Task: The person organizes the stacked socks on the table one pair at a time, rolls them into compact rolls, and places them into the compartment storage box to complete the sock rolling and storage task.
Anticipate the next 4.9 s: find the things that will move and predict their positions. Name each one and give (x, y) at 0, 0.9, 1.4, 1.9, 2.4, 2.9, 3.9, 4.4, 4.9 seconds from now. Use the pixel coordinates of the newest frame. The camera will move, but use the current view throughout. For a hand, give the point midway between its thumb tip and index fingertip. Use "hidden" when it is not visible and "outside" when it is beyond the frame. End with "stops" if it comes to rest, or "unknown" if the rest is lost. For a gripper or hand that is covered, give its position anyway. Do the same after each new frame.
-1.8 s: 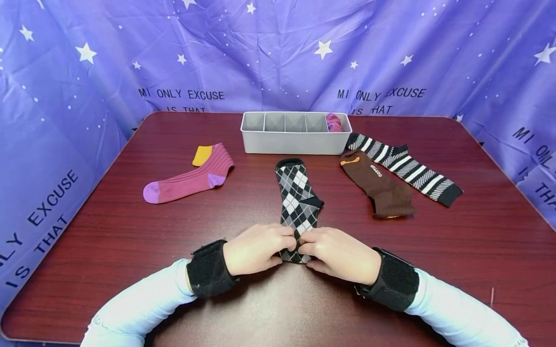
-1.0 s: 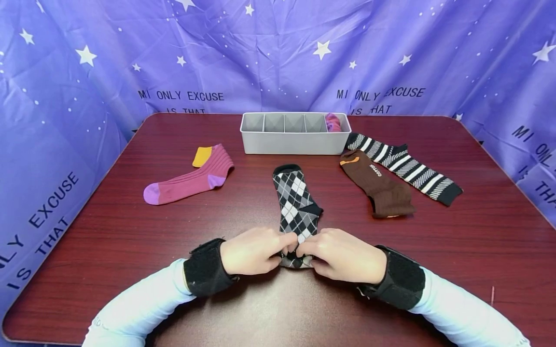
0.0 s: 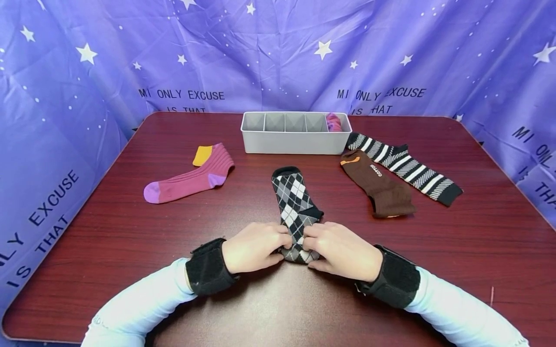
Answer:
black, gray and white argyle socks: (296, 214) (294, 218) (294, 218) (294, 225) (293, 227) (290, 226) (291, 228) (287, 230) (293, 237)
right hand: (317, 261) (321, 253) (322, 259) (322, 263) (317, 254) (310, 258) stops

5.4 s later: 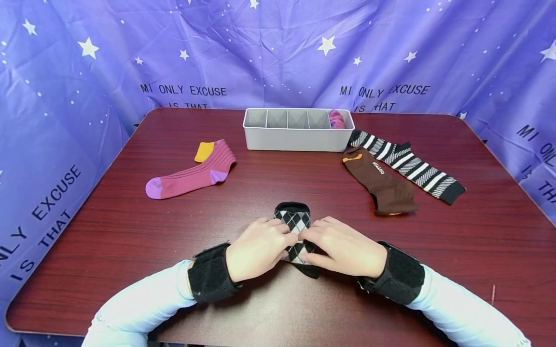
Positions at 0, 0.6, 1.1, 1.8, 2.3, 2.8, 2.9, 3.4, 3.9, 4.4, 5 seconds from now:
black, gray and white argyle socks: (296, 236) (296, 236) (298, 237) (290, 247) (292, 249) (291, 249) (290, 251) (285, 249) (293, 249) (292, 243) (292, 233)
left hand: (298, 250) (292, 253) (297, 248) (289, 240) (294, 250) (289, 248) (288, 248) (289, 244) (293, 247) (290, 226) (301, 219)
right hand: (308, 254) (314, 259) (313, 253) (306, 249) (309, 251) (305, 252) (305, 256) (305, 249) (307, 245) (309, 243) (312, 243)

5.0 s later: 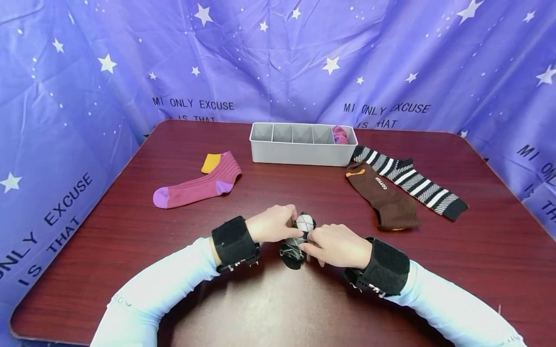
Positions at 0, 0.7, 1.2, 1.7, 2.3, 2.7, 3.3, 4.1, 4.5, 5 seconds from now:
black, gray and white argyle socks: (296, 243) (314, 243) (312, 241) (327, 128) (331, 128) (335, 127) hidden hidden (323, 138) (323, 138)
brown socks with orange trim: (384, 197) (384, 197) (384, 197) (384, 197) (384, 197) (384, 197) (384, 197) (384, 197) (384, 197) (362, 199)
left hand: (305, 230) (321, 244) (317, 243) (336, 130) (334, 128) (335, 123) (339, 128) (339, 133) (346, 172) (328, 227)
right hand: (315, 254) (368, 130) (360, 136) (360, 143) (362, 146) (362, 146) (362, 145) (363, 144) (370, 162) (356, 216)

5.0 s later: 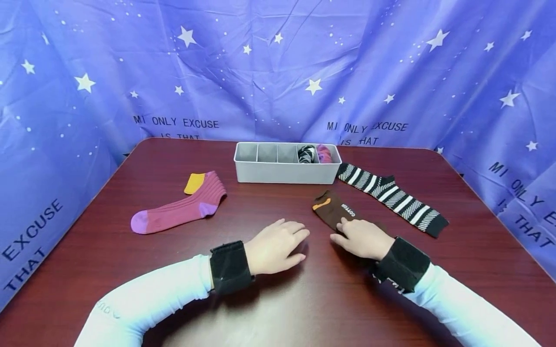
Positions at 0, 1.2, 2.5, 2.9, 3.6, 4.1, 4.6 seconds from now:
brown socks with orange trim: (345, 218) (303, 224) (301, 225) (299, 225) (293, 226) (291, 231) (291, 233)
left hand: (314, 245) (293, 216) (300, 210) (301, 210) (285, 271) (282, 286) (282, 280)
right hand: (341, 233) (326, 252) (300, 277) (304, 266) (307, 274) (316, 281) (317, 281)

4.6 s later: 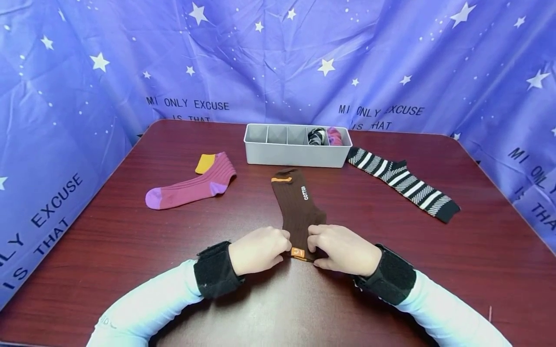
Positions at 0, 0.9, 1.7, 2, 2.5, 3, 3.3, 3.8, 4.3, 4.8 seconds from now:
brown socks with orange trim: (299, 212) (296, 211) (294, 210) (287, 214) (283, 214) (285, 223) (284, 221) (297, 228) stops
left hand: (289, 259) (290, 247) (289, 252) (288, 255) (290, 248) (287, 255) (289, 260) (292, 262) (286, 255) (287, 249)
right hand: (323, 261) (319, 258) (317, 247) (315, 261) (311, 264) (312, 264) (314, 256) (317, 262) (310, 266) (313, 266)

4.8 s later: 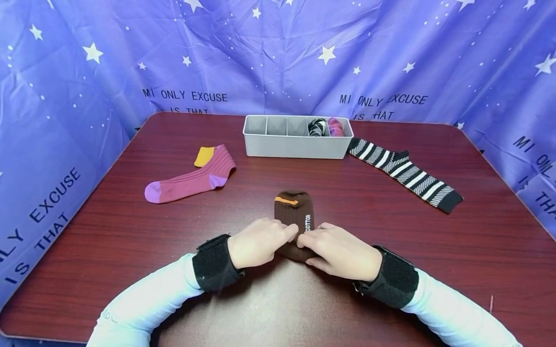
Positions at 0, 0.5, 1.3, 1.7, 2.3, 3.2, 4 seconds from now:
brown socks with orange trim: (296, 223) (299, 226) (295, 226) (302, 229) (295, 236) (300, 241) (296, 253)
left hand: (288, 243) (294, 253) (295, 246) (297, 248) (290, 251) (297, 253) (295, 255)
right hand: (314, 260) (315, 252) (315, 254) (318, 246) (311, 255) (313, 246) (312, 255)

